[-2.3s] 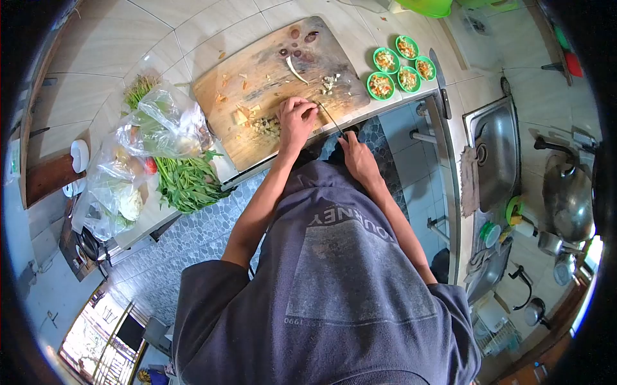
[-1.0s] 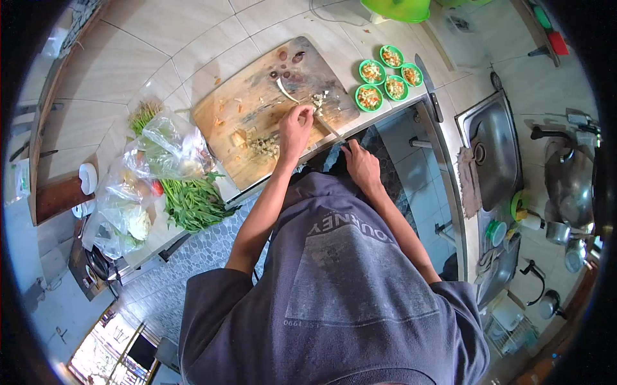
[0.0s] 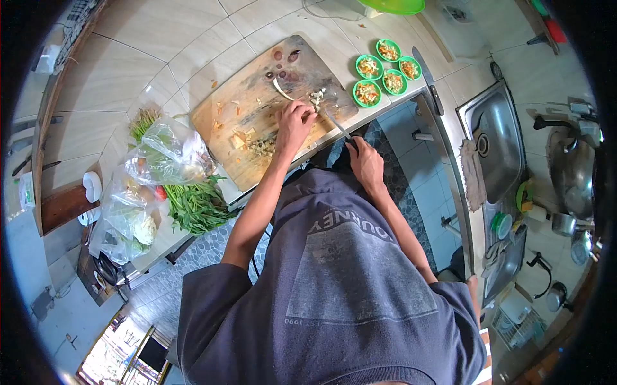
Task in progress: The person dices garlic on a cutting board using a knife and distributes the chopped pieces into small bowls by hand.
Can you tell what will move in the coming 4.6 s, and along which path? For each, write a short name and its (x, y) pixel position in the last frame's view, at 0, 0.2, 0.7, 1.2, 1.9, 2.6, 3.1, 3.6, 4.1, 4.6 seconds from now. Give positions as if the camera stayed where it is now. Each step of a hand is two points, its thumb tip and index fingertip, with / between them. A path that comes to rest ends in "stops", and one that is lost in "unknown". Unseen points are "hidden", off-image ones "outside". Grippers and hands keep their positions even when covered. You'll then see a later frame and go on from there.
black-handled kitchen knife: (341, 129) (342, 131) (342, 131) (344, 130) (349, 131) (336, 131) (333, 137) (335, 133) (335, 137) (320, 130)
long pale vegetable strip: (281, 92) (281, 92) (281, 92) (281, 92) (281, 92) (288, 111) (294, 124) (301, 117) (301, 121) (301, 122)
left hand: (315, 116)/(312, 114) (315, 118)/(313, 115) (314, 101)/(315, 94) (317, 94)/(317, 91) (314, 92)/(314, 84) (303, 116)/(303, 112) (291, 122)/(289, 109) (297, 122)/(294, 113) (295, 123)/(298, 112) (291, 122)/(296, 113)
right hand: (349, 144)/(354, 140) (348, 145)/(354, 141) (349, 146)/(354, 142) (351, 146)/(355, 142) (354, 147)/(358, 143) (343, 143)/(347, 136) (339, 149)/(344, 145) (344, 151)/(347, 146) (343, 152)/(347, 146) (330, 141)/(334, 134)

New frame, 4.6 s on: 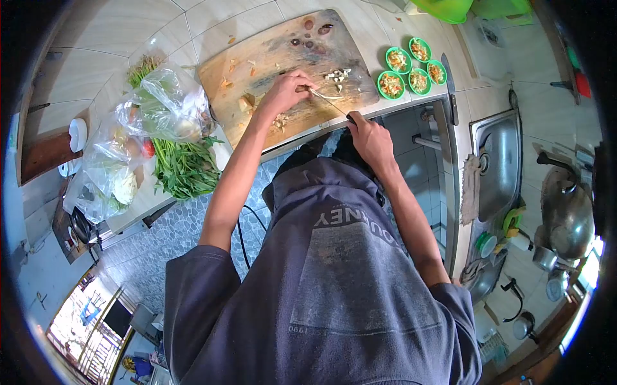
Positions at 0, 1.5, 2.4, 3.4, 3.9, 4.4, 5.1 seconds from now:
black-handled kitchen knife: (339, 110) (334, 105) (340, 106) (346, 98) (348, 99) stops
left hand: (309, 95)/(316, 86) (306, 95)/(313, 88) (308, 94)/(313, 87) (316, 100)/(321, 92) (317, 101)/(321, 91) (319, 100)/(322, 92) (322, 99)/(326, 93)
right hand: (348, 124)/(353, 117) (341, 116)/(349, 112) (352, 118)/(359, 114) (359, 108)/(363, 102) (362, 109)/(366, 104) (364, 108)/(369, 103) (365, 115)/(371, 111)

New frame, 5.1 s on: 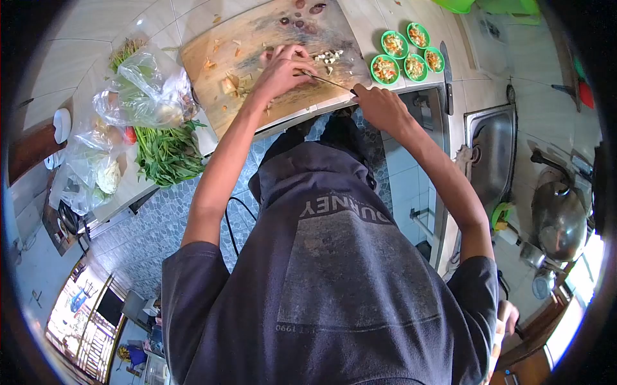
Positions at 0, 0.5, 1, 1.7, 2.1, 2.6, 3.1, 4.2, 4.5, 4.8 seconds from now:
black-handled kitchen knife: (339, 87) (344, 87) (347, 85) (351, 88) (354, 89) (357, 91) (358, 101) (343, 103) (344, 98) (340, 93)
right hand: (356, 100)/(363, 95) (358, 98)/(364, 93) (366, 98)/(370, 93) (366, 99)/(372, 95) (369, 100)/(374, 95) (369, 101)/(376, 97) (367, 114)/(374, 110) (352, 120)/(358, 117) (353, 113)/(358, 108) (351, 106)/(355, 102)

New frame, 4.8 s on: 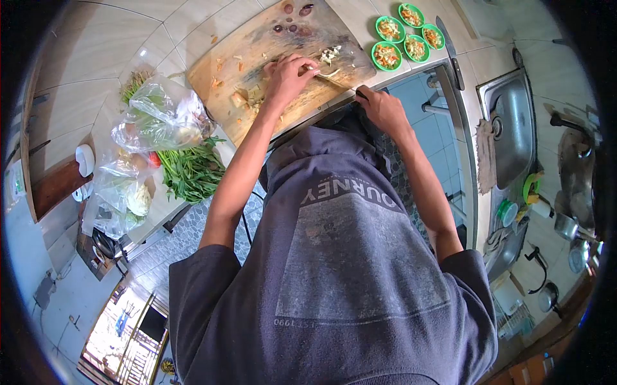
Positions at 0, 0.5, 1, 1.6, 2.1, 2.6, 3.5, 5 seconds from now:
black-handled kitchen knife: (346, 88) (336, 86) (332, 91) (331, 89) (329, 89) (323, 87) (338, 90) (358, 61)
long pale vegetable strip: (328, 74) (323, 76) (321, 77) (318, 76) (317, 75) (313, 71) (308, 63) (318, 24)
left hand: (318, 72)/(313, 66) (306, 67)/(310, 60) (308, 76)/(307, 66) (310, 74)/(308, 64) (307, 71)/(306, 61) (303, 74)/(299, 59) (294, 58)/(290, 54) (328, 74)/(325, 65)
right hand: (359, 98)/(362, 93) (346, 96)/(356, 93) (342, 105)/(352, 102) (338, 104)/(346, 105) (336, 104)/(345, 102) (328, 100)/(339, 100) (348, 104)/(353, 101) (366, 72)/(369, 67)

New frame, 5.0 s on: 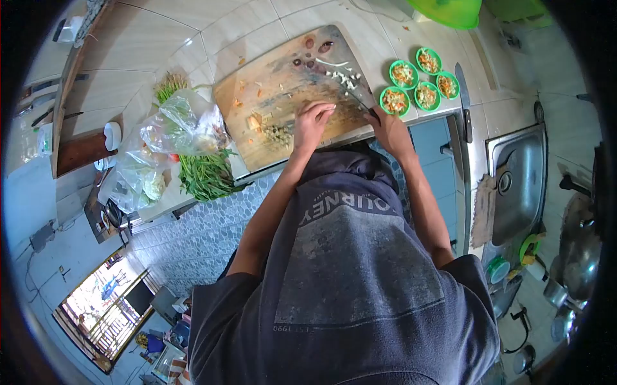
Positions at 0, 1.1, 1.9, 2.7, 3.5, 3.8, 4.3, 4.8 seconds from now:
black-handled kitchen knife: (363, 106) (356, 128) (355, 128) (356, 129) (362, 127) (353, 132) stops
right hand: (368, 117)/(373, 113) (363, 143)/(370, 141) (362, 142)/(369, 141) (363, 141)/(371, 140) (367, 142)/(373, 141) (360, 145)/(367, 142) stops

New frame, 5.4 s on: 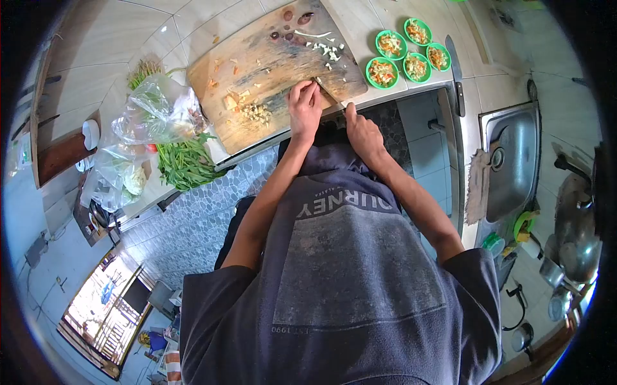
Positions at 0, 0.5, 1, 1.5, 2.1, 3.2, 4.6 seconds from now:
split-off pale vegetable strip: (314, 82) (314, 83) (315, 84) (312, 85) hidden (316, 88) (310, 97)

